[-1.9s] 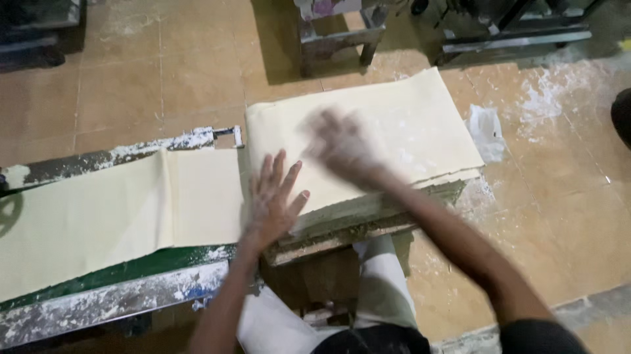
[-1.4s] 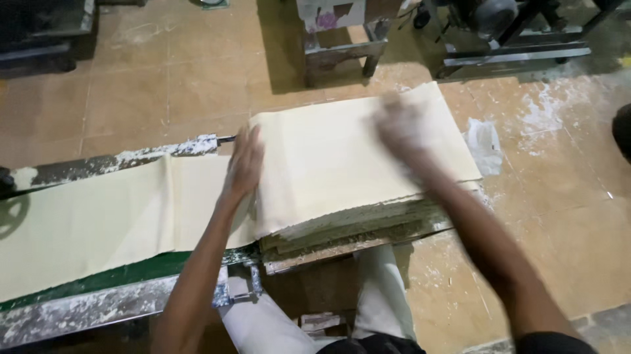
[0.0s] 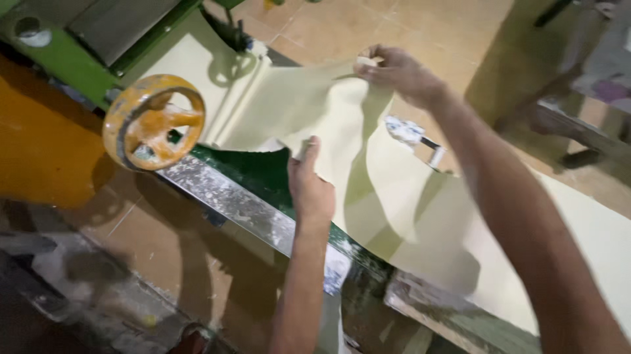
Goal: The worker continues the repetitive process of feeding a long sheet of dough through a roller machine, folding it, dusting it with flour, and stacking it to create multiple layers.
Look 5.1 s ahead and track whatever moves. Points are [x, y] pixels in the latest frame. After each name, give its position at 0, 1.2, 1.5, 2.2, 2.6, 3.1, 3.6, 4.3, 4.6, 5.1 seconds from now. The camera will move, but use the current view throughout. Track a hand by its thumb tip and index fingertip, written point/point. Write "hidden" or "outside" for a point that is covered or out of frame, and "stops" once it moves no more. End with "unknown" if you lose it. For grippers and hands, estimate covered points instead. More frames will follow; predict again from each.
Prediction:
long pale dough sheet: [330, 138] [500, 253] [487, 241] [463, 234] [452, 229] [446, 222] [461, 236] [395, 198] [332, 175] [311, 172]
left hand: [317, 147]/[316, 144] outside outside outside [534, 285]/[533, 241] [579, 290]/[571, 242] [580, 343]/[569, 295] [412, 237]/[404, 211] [291, 197]/[265, 181] [248, 172]/[239, 171]
right hand: [360, 72]/[366, 70] outside outside outside [628, 294]/outside [524, 249]/[538, 220] outside [475, 202]/[494, 180] [314, 163]/[321, 134] [291, 100]/[298, 95]

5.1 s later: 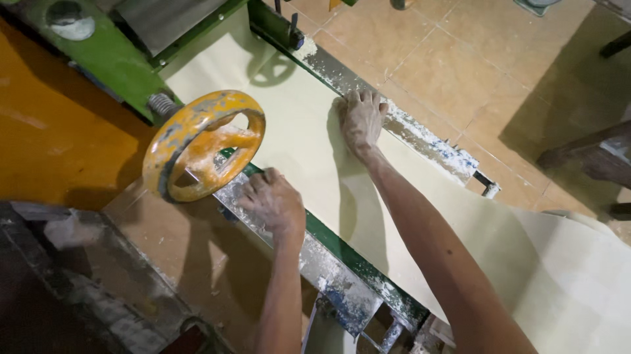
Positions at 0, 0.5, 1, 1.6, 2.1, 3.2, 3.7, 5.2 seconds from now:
long pale dough sheet: [345, 187] [347, 188] [428, 186] [557, 291] [576, 314] [566, 310] [540, 293] [493, 271]
left hand: [282, 182]/[273, 180] [296, 178]/[279, 170] [501, 267]/[487, 243] outside outside outside outside [562, 295]/[571, 261]
right hand: [340, 109]/[348, 105] [348, 115]/[354, 114] [552, 145]/[548, 160] outside outside outside outside outside

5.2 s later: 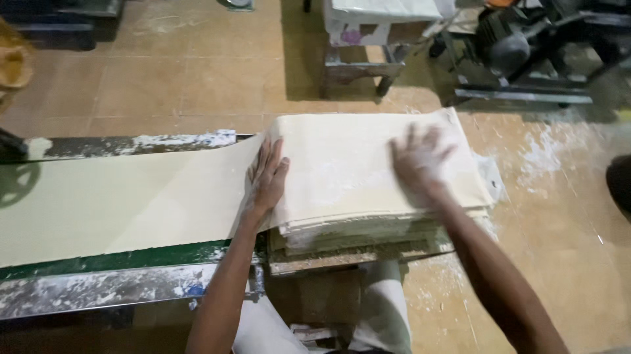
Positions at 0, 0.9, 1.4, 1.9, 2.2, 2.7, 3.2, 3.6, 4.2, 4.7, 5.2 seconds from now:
long pale dough sheet: [246, 187] [176, 212] [124, 178] [149, 159] [177, 169] [206, 173] [233, 174] [267, 167] [293, 166] [286, 170] [279, 168]
left hand: [288, 167]/[283, 146] [104, 250]/[91, 255] [124, 212]/[109, 198] [350, 188]/[343, 170] [384, 205]/[372, 183] [430, 214]/[419, 191] [468, 223]/[460, 204] [488, 232]/[485, 216] [520, 238]/[510, 227] [511, 248]/[500, 232] [452, 244]/[444, 195]
right hand: [384, 151]/[402, 136] [97, 181]/[104, 172] [124, 134]/[122, 132] [306, 88]/[301, 84] [331, 91]/[326, 85] [370, 82]/[364, 87] [403, 83]/[395, 93] [420, 82]/[418, 99] [437, 90]/[444, 96] [421, 136]/[419, 122] [492, 166]/[488, 170]

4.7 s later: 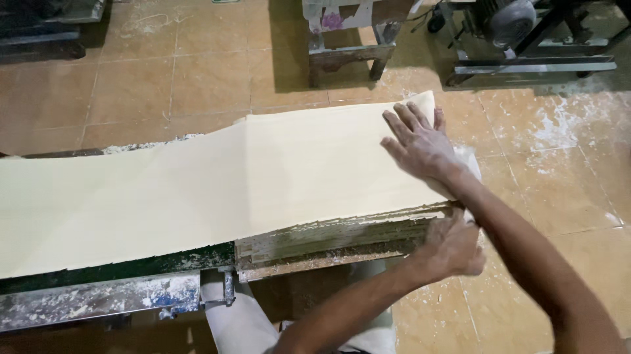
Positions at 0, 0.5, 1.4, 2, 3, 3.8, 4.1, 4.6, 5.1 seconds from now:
long pale dough sheet: [237, 182] [227, 181] [194, 209] [202, 207] [194, 215] [201, 212] [195, 206] [172, 203] [167, 218]
left hand: [482, 257]/[475, 238] [419, 253]/[410, 200] [322, 223]/[296, 191] [304, 250]/[296, 226] [283, 206]/[269, 179] [286, 147]/[276, 128] [313, 188]/[304, 163] [183, 228]/[176, 225] [82, 264]/[67, 272]
right hand: [385, 136]/[387, 120] [473, 162]/[470, 166] [395, 170]/[392, 156] [253, 177]/[253, 150] [351, 149]/[369, 128] [384, 131]/[399, 110] [363, 183]/[367, 150] [177, 205]/[165, 183] [73, 197]/[77, 189]

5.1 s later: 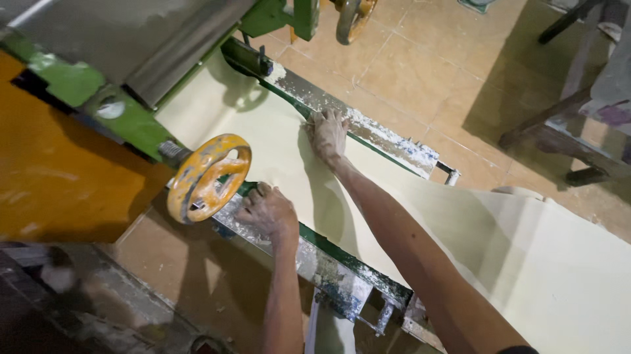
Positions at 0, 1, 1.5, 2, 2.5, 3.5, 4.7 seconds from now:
long pale dough sheet: [345, 197] [537, 255] [609, 313] [595, 306] [582, 302] [534, 293] [519, 295]
left hand: [276, 194]/[264, 194] outside outside outside outside outside [590, 263]/[584, 231]
right hand: [304, 132]/[310, 125] outside outside outside outside outside outside

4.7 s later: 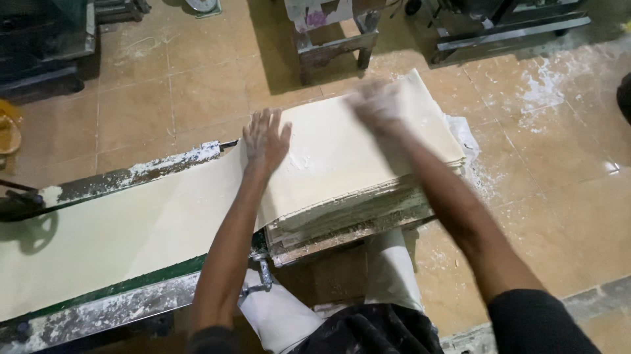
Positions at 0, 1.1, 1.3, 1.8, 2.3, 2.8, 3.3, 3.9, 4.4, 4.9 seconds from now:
long pale dough sheet: [237, 192] [238, 188] [241, 185] [209, 199] [177, 216] [169, 224] [131, 185] [208, 162] [268, 160] [271, 163]
left hand: [294, 132]/[284, 117] [293, 139]/[284, 120] [325, 187]/[320, 161] [308, 192]/[302, 166] [170, 260]/[142, 263] [118, 274]/[113, 280] [191, 191]/[163, 192] [435, 166]/[424, 148] [478, 184]/[463, 165] [489, 196]/[474, 183]
right hand: [343, 110]/[350, 94] [369, 109]/[377, 88] [381, 151]/[393, 125] [350, 121]/[366, 101] [135, 237]/[120, 221] [98, 215]/[101, 204] [168, 108]/[164, 106] [340, 66]/[339, 69] [378, 69]/[376, 72] [405, 71]/[399, 64]

